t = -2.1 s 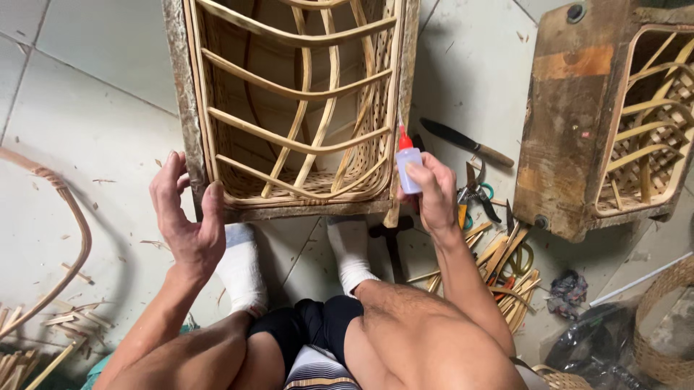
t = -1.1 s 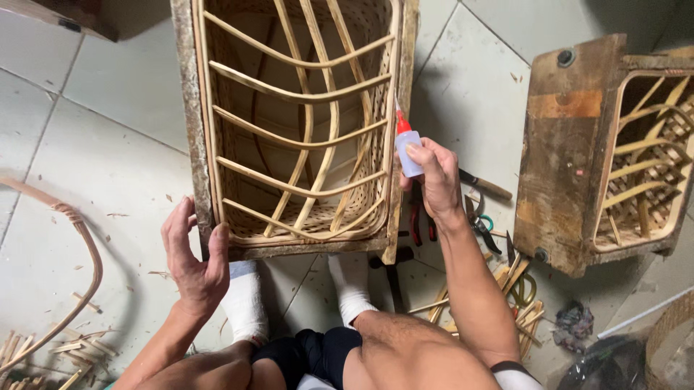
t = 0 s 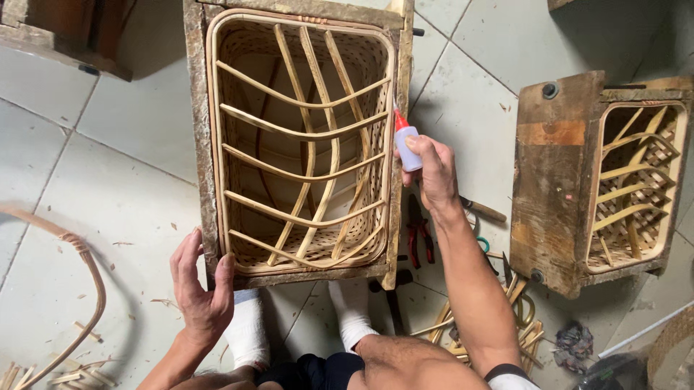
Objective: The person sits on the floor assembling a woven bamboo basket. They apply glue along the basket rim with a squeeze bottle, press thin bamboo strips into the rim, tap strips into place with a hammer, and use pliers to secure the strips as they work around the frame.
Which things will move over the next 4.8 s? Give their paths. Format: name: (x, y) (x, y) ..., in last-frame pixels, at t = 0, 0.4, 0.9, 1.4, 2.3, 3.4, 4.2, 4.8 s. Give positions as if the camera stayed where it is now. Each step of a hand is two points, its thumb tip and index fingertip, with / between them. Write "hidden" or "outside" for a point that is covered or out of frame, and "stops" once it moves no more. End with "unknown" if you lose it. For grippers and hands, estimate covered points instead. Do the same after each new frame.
white glue bottle with red nozzle: (408, 143) (408, 123) (400, 126) (372, 13) outside outside outside (78, 354)
left hand: (227, 258)/(196, 232) (217, 263)/(184, 236) (206, 254)/(172, 225) (168, 258)/(123, 226) (120, 260)/(61, 227) outside outside (91, 341)/(120, 289)
right hand: (415, 141)/(400, 153) (414, 121)/(400, 128) (405, 119)/(392, 129) (371, 33)/outside outside outside outside outside/(53, 359)

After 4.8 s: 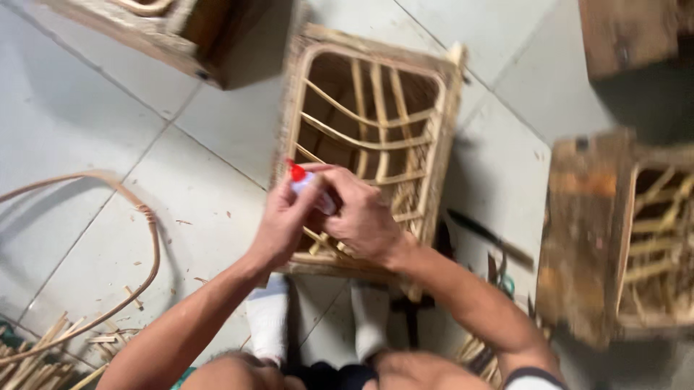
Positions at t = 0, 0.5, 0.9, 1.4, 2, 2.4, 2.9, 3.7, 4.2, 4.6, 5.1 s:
white glue bottle with red nozzle: (309, 187) (229, 188) (249, 126) (249, 77) (245, 73) (233, 90) (172, 199) (275, 281) (330, 219) (410, 77) (389, 62)
dark claw hammer: (412, 324) (412, 324) (421, 334) (481, 150) (387, 49) (393, 66) (497, 276) (408, 330) stops
left hand: (314, 184)/(324, 165) (244, 183)/(237, 180) (277, 113)/(260, 115) (276, 64)/(261, 74) (262, 55)/(259, 69) (246, 69)/(244, 86) (191, 186)/(181, 173) (297, 293)/(300, 267) (244, 271)/(232, 211) (268, 224)/(250, 189) (280, 214)/(260, 180)
right hand: (310, 211)/(312, 176) (471, 307)/(468, 307) (421, 333)/(417, 343) (417, 101)/(413, 109) outside (322, 14)/(321, 25) (466, 265)/(466, 258) (424, 333)/(433, 309) (326, 243)/(333, 215) (408, 95)/(415, 65) (391, 78)/(395, 51)

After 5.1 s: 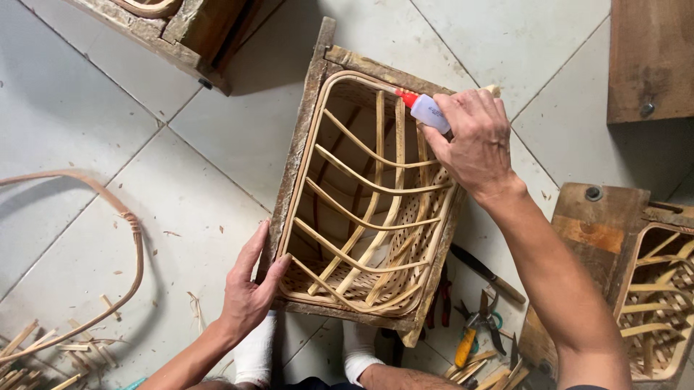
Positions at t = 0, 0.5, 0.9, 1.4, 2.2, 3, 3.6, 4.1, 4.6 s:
white glue bottle with red nozzle: (427, 110) (416, 102) (427, 106) (430, 110) (461, 130) (490, 145) (420, 102) (358, 68) (360, 59)
left hand: (285, 261)/(266, 221) (286, 259)/(268, 219) (284, 261)/(265, 218) (283, 263)/(263, 219) (279, 269)/(257, 224) (280, 276)/(252, 226) (294, 270)/(268, 220) stops
right hand: (427, 127)/(437, 100) (417, 118)/(426, 95) (428, 121)/(441, 101) (431, 127)/(441, 104) (463, 143)/(473, 122) (492, 157)/(501, 141) (435, 104)/(434, 83) (372, 52)/(363, 47) (369, 45)/(369, 42)

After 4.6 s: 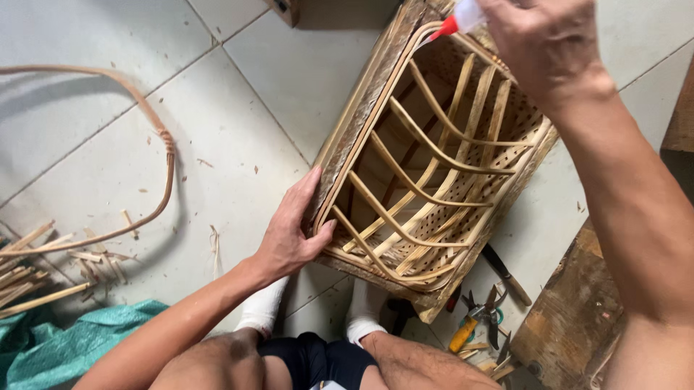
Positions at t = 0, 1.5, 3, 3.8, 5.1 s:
white glue bottle with red nozzle: (466, 15) (438, 79) (384, 184) (370, 178) (389, 314)
left hand: (329, 225)/(317, 166) (308, 217)/(308, 182) (293, 204)/(309, 192) (292, 205)/(307, 193) (284, 260)/(286, 223)
right hand: (483, 1)/outside (452, 60)/(449, 55) (394, 173)/(390, 161) (381, 166)/(375, 158) (381, 334)/(392, 303)

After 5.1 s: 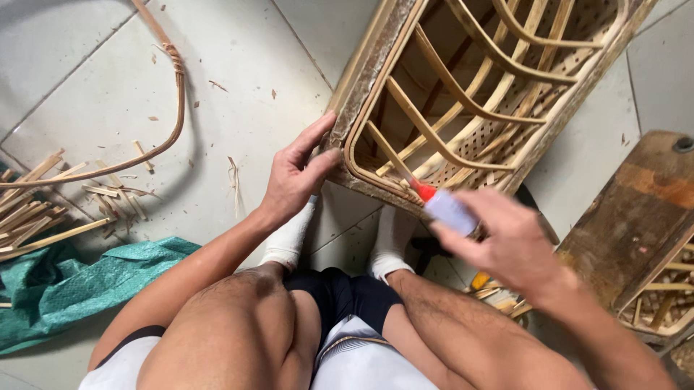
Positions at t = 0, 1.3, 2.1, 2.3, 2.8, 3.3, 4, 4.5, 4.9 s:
white glue bottle with red nozzle: (447, 209) (431, 241) (477, 261) (469, 265) (464, 265) (467, 266) (462, 253) (503, 201) (506, 198)
left hand: (334, 155)/(333, 116) (343, 185)/(324, 125) (339, 188)/(317, 128) (340, 189)/(318, 129) (340, 189)/(316, 129) (337, 185)/(316, 135) (335, 185)/(314, 134) (333, 176)/(316, 128) (334, 171)/(317, 122)
right hand: (438, 229)/(449, 198) (427, 249)/(444, 241) (470, 271)/(485, 254) (465, 273)/(480, 260) (464, 270)/(478, 264) (471, 272)/(459, 262) (474, 258)/(454, 251) (519, 205)/(491, 201) (521, 202)/(492, 197)

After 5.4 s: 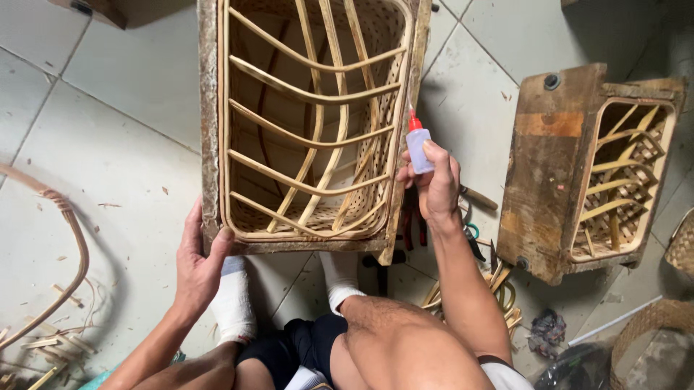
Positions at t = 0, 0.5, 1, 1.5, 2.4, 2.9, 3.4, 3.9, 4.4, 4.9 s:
white glue bottle with red nozzle: (420, 146) (422, 138) (427, 96) (455, 25) (427, 3) outside outside outside outside outside
left hand: (229, 231)/(206, 194) (224, 223)/(205, 190) (230, 220)/(208, 185) (230, 216)/(210, 183) (236, 213)/(214, 180) (239, 209)/(216, 177) (241, 207)/(217, 174) (241, 205)/(217, 171) (241, 203)/(218, 170) (230, 195)/(214, 172)
right hand: (433, 144)/(410, 147) (431, 134)/(411, 139) (441, 89)/(422, 99) (446, 47)/(464, 18) (430, 20)/outside (420, 6)/outside outside outside outside outside

